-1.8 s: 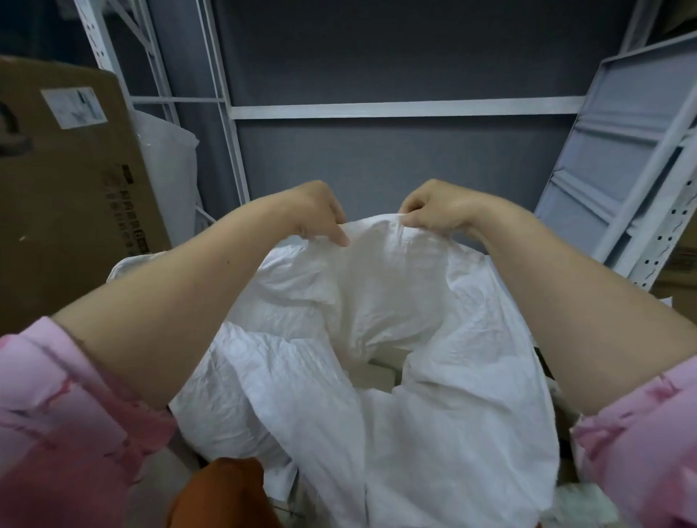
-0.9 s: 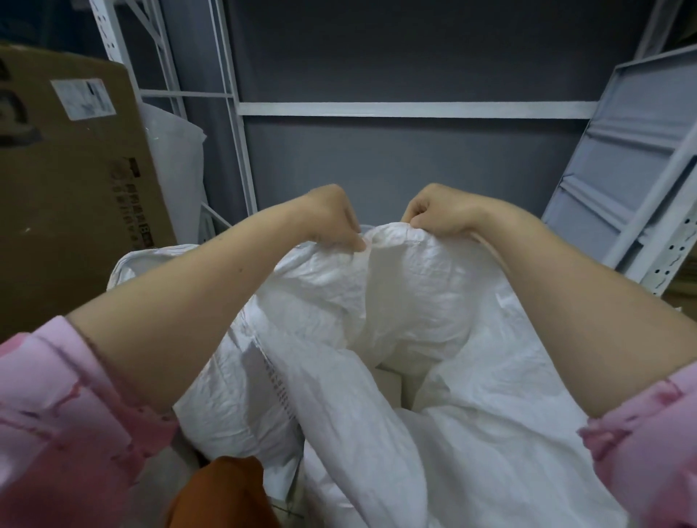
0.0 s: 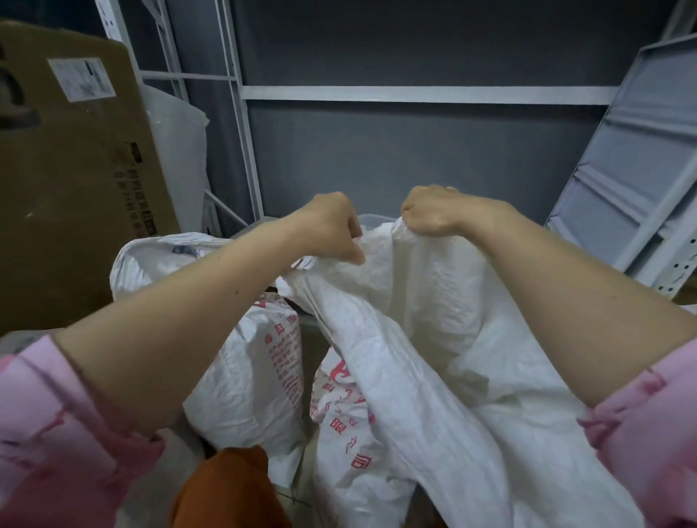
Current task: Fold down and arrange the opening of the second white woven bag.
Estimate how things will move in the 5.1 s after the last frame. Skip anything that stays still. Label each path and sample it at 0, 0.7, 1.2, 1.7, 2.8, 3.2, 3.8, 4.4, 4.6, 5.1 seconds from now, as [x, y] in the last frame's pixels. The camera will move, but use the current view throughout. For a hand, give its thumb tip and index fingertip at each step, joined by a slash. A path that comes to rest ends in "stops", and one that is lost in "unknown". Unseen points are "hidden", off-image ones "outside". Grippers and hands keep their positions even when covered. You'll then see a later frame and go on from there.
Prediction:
white woven bag with red and blue print: [430, 381] [415, 370] [389, 361] [378, 347] [393, 355] [401, 358] [395, 350] [400, 355] stops
left hand: [361, 258]/[355, 249] [337, 237]/[348, 230] [320, 229]/[327, 224] [302, 222]/[300, 219] [356, 210]/[359, 209] [377, 241]/[384, 218] [368, 239]/[362, 232] [370, 262]/[371, 253] [362, 254]/[365, 242] [312, 237]/[316, 235]
right hand: [423, 216]/[419, 230] [367, 250]/[395, 236] [358, 235]/[361, 216] [409, 207]/[389, 204] [380, 220]/[400, 216] [410, 219]/[398, 216] [393, 244]/[403, 240] [399, 253]/[387, 253] [379, 265]/[401, 246] [417, 256]/[411, 249]

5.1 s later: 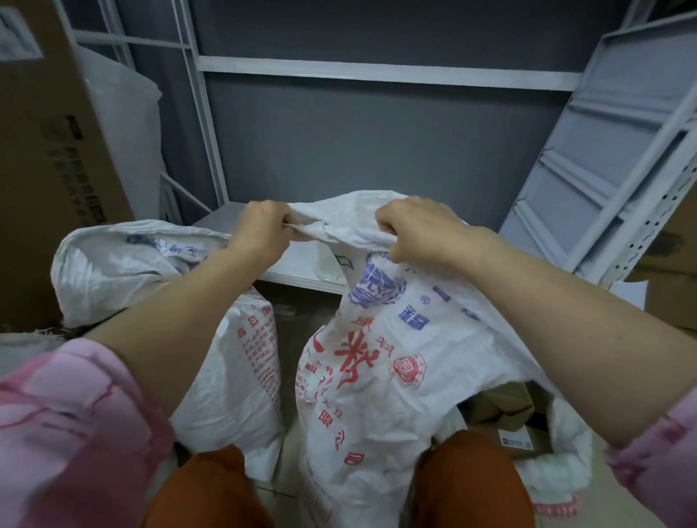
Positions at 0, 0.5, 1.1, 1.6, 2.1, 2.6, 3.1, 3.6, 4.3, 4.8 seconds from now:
white woven bag with red and blue print: [387, 348] [372, 342] [361, 351] [343, 354] [343, 352] [336, 350] [338, 350] [338, 359] [331, 347] [325, 363]
left hand: [289, 224]/[293, 222] [330, 226]/[332, 224] [358, 234]/[348, 229] [300, 225]/[305, 225] [327, 220]/[334, 208] [302, 221]/[320, 188] [363, 215]/[349, 217] [316, 213]/[331, 215] [280, 256]/[299, 237] [325, 259]/[331, 254]
right hand: [404, 242]/[398, 235] [351, 243]/[365, 213] [358, 233]/[355, 215] [384, 256]/[387, 237] [369, 236]/[374, 194] [390, 238]/[388, 225] [402, 176]/[385, 190] [368, 228]/[375, 222] [407, 258]/[396, 253] [357, 278]/[357, 251]

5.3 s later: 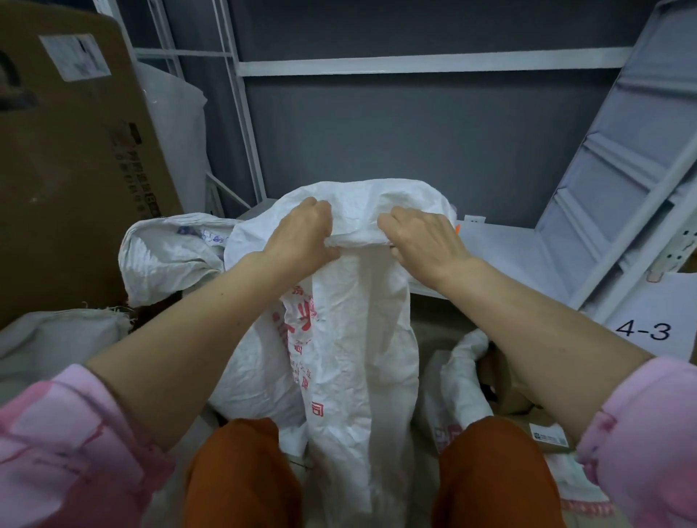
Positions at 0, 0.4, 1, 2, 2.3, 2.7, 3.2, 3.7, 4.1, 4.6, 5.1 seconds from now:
white woven bag with red and blue print: [351, 327] [349, 331] [343, 340] [351, 348] [356, 349] [367, 373] [377, 385] [374, 383] [381, 382] stops
left hand: [331, 247]/[324, 232] [368, 256]/[359, 232] [339, 259]/[349, 256] [383, 275]/[395, 264] [428, 299]/[426, 296] [381, 265]/[373, 232] [377, 278]/[364, 276] [414, 252]/[389, 248] [392, 272]/[387, 273] [412, 249]/[398, 259] [387, 258]/[372, 268]
right hand: [424, 249]/[404, 239] [404, 247]/[400, 240] [420, 230]/[431, 235] [408, 226]/[409, 230] [419, 253]/[425, 252] [436, 277]/[430, 275] [462, 302]/[457, 302] [439, 277]/[444, 284] [456, 286]/[451, 291] [429, 262]/[434, 272] [463, 266]/[460, 260]

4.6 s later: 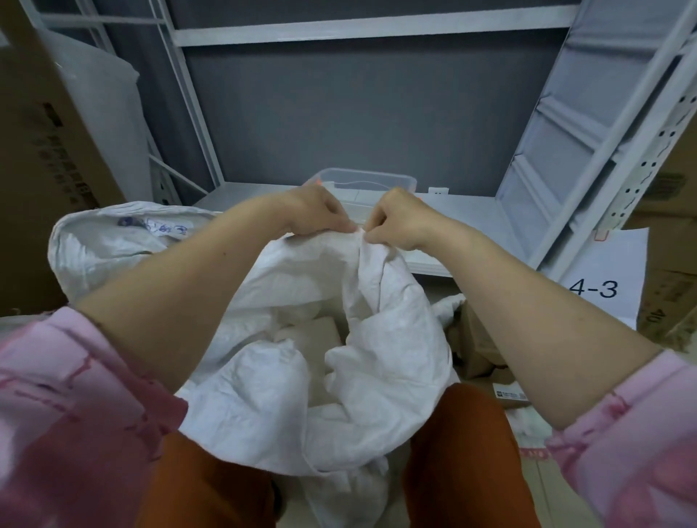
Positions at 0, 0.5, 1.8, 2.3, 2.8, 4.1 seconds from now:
white woven bag with red and blue print: [327, 365] [335, 363] [356, 369] [375, 369] [384, 371] [340, 348]
left hand: [357, 224]/[345, 236] [333, 236]/[319, 247] [327, 209]/[326, 219] [323, 240]/[301, 246] [332, 200]/[320, 217] [247, 224]/[246, 223]
right hand: [376, 236]/[380, 246] [413, 238]/[409, 233] [362, 228]/[374, 216] [407, 210]/[397, 220] [359, 208]/[373, 204] [370, 261]/[363, 250]

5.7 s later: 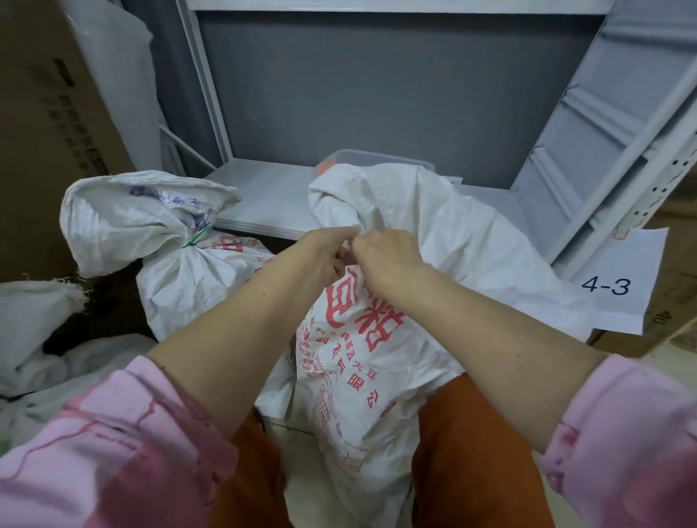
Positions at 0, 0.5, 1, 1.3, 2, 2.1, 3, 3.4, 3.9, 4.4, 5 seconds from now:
white woven bag with red and blue print: [392, 332] [388, 333] [381, 348] [398, 362] [397, 371] [397, 371] [406, 381] [406, 379] [386, 357] [368, 336] [366, 348]
left hand: [359, 239]/[350, 244] [308, 253]/[315, 245] [259, 247]/[270, 260] [341, 224]/[320, 237] [302, 221]/[276, 228] [334, 205]/[304, 223] [341, 224]/[305, 237] [317, 257]/[302, 269] unknown
right hand: [368, 248]/[356, 241] [395, 187]/[380, 172] [408, 211]/[394, 209] [406, 201]/[402, 207] [380, 225]/[368, 231] [375, 221]/[363, 219] [368, 243]/[370, 255] [369, 240]/[371, 243] unknown

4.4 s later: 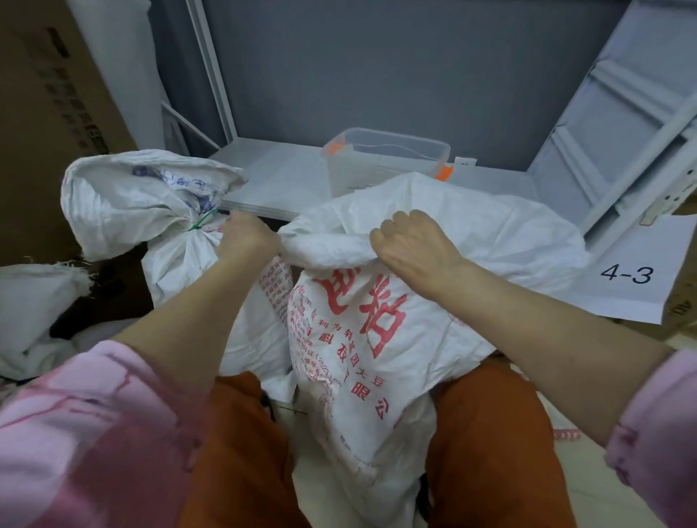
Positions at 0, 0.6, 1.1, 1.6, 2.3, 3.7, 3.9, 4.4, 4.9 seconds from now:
white woven bag with red and blue print: [381, 327] [379, 340] [375, 337] [365, 348] [355, 350] [357, 347] [353, 350] [356, 338] [361, 336]
left hand: [269, 236]/[251, 224] [336, 229]/[320, 227] [375, 237]/[369, 236] [329, 236]/[335, 224] [336, 222]/[343, 215] [342, 227]/[347, 218] [330, 239]/[335, 229] [325, 279]/[320, 265] [306, 249]/[313, 245]
right hand: [419, 236]/[401, 252] [433, 227]/[419, 212] [411, 207]/[401, 225] [444, 225]/[423, 218] [402, 230]/[394, 191] [388, 265]/[389, 225] [383, 276]/[379, 235] [429, 261]/[411, 259] [429, 264]/[414, 251]

